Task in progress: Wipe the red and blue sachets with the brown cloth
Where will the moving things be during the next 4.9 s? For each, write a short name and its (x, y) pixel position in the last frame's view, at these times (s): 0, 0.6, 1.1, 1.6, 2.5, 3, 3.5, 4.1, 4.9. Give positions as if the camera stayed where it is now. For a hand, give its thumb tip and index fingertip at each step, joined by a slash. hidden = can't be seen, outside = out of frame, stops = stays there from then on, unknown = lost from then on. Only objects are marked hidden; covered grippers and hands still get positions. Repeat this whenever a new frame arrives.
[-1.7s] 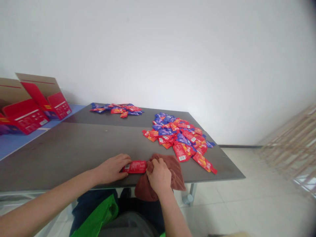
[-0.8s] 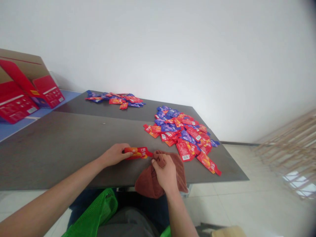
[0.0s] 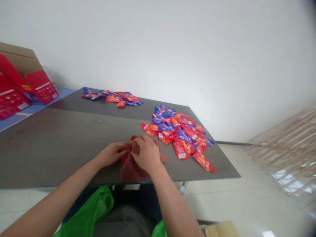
brown cloth: (141, 159) (138, 161) (140, 162) (142, 161) (143, 162) (144, 163) (146, 160) (157, 159) (155, 169)
red sachet: (126, 156) hidden hidden hidden hidden (129, 160) (132, 157) (138, 153) (150, 144)
left hand: (129, 152)/(129, 155) (129, 153)/(128, 157) (128, 154)/(127, 158) (128, 154)/(127, 158) (129, 153)/(127, 158) (129, 153)/(127, 158) (130, 152)/(126, 159) (130, 152)/(125, 159) (143, 142)/(134, 146)
right hand: (134, 148)/(135, 145) (131, 150)/(133, 148) (133, 152)/(135, 150) (135, 151)/(137, 148) (134, 151)/(137, 151) (135, 152)/(137, 151) (137, 150)/(139, 148) (150, 148)/(151, 148) (148, 160)/(147, 163)

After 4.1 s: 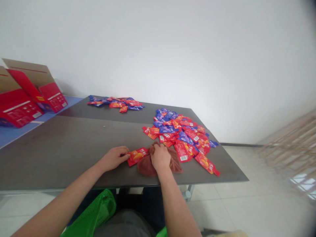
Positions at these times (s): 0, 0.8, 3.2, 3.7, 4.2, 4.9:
brown cloth: (158, 161) (156, 172) (161, 165) (134, 162) (143, 152) (135, 156)
red sachet: (138, 155) (153, 144) (162, 140) stops
red sachet: (123, 110) (123, 110) (120, 114) (127, 143) (123, 148) (120, 151)
left hand: (131, 155)/(126, 162) (143, 145)/(136, 149) (117, 116)/(114, 117) (124, 151)/(124, 153) (124, 151)/(126, 152) (128, 148)/(124, 151)
right hand: (151, 150)/(152, 151) (148, 163)/(147, 165) (149, 164)/(147, 162) (123, 151)/(123, 150) (134, 141)/(135, 140) (128, 146)/(131, 143)

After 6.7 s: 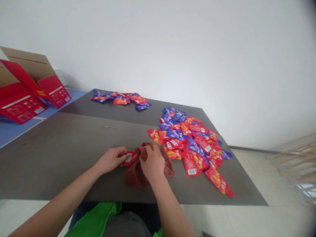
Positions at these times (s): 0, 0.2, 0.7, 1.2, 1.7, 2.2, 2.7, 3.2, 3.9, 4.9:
brown cloth: (148, 165) (144, 169) (146, 168) (138, 170) (137, 172) (139, 173) (139, 173) (142, 173) (161, 177) (164, 196)
red sachet: (129, 159) (127, 163) (127, 162) hidden hidden hidden hidden (126, 164) (136, 161) (138, 165)
left hand: (129, 155)/(125, 160) (129, 155)/(126, 160) (130, 159)/(128, 161) (129, 159)/(127, 162) (129, 158)/(128, 162) (130, 158)/(128, 162) (129, 158)/(130, 161) (131, 158)/(129, 161) (131, 157)/(128, 161) (126, 172)/(129, 166)
right hand: (144, 152)/(145, 151) (136, 154)/(138, 154) (137, 156)/(137, 155) (134, 158)/(135, 157) (133, 157)/(134, 158) (135, 160)/(135, 158) (135, 159)/(137, 158) (137, 162)/(138, 160) (155, 164)/(155, 164) (158, 180)/(159, 182)

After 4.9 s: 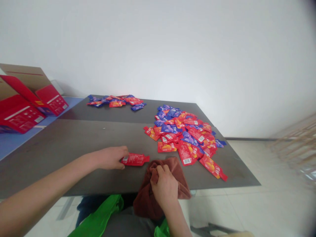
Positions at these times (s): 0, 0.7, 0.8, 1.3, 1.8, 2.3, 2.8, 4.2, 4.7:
brown cloth: (161, 185) (161, 184) (160, 185) (136, 164) (141, 162) stops
red sachet: (135, 160) (136, 148) (136, 147) (145, 146) hidden hidden hidden hidden hidden
left hand: (124, 167)/(126, 162) (132, 151)/(130, 153) (134, 150)/(130, 152) (128, 156)/(129, 157) (130, 153)/(127, 158) stops
right hand: (155, 171)/(156, 174) (156, 171)/(157, 174) (156, 171)/(156, 174) (125, 151)/(127, 150) (136, 148)/(137, 147) (134, 152)/(133, 150) stops

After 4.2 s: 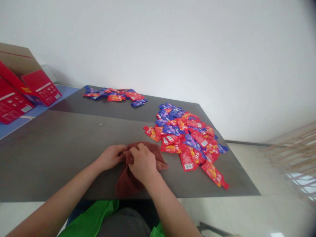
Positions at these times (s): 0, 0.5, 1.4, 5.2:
brown cloth: (140, 168) (141, 167) (145, 163) (154, 170)
red sachet: hidden hidden (133, 163) (142, 141)
red sachet: (116, 98) (116, 98) (116, 98) (112, 114)
left hand: (129, 154)/(123, 159) (129, 155)/(124, 159) (129, 155)/(124, 159) (113, 119)/(111, 119)
right hand: (134, 155)/(135, 153) (134, 155)/(134, 153) (137, 150)/(138, 149) (144, 177)/(140, 172)

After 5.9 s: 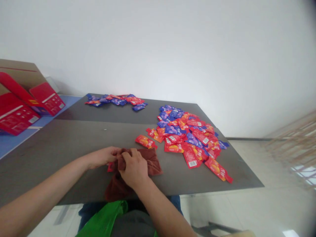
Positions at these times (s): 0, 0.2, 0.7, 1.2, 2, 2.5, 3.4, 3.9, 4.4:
brown cloth: (132, 171) (139, 170) (141, 171) (142, 173) (156, 170) (158, 170) (153, 174) (153, 173) (158, 171)
red sachet: (112, 165) (117, 163) (116, 169) (120, 166) (132, 165) stops
left hand: (124, 162)/(124, 161) (124, 162)/(121, 161) (118, 169)/(116, 172) (124, 171)/(124, 170) (131, 165)/(128, 168) (129, 165)/(125, 170) (128, 165)/(123, 170) stops
right hand: (120, 162)/(123, 158) (129, 161)/(132, 157) (132, 161)/(135, 158) (131, 164)/(132, 161) (149, 160)/(150, 159) (151, 158)/(152, 159) (145, 163)/(146, 162) (147, 162)/(147, 161) (150, 161)/(150, 160)

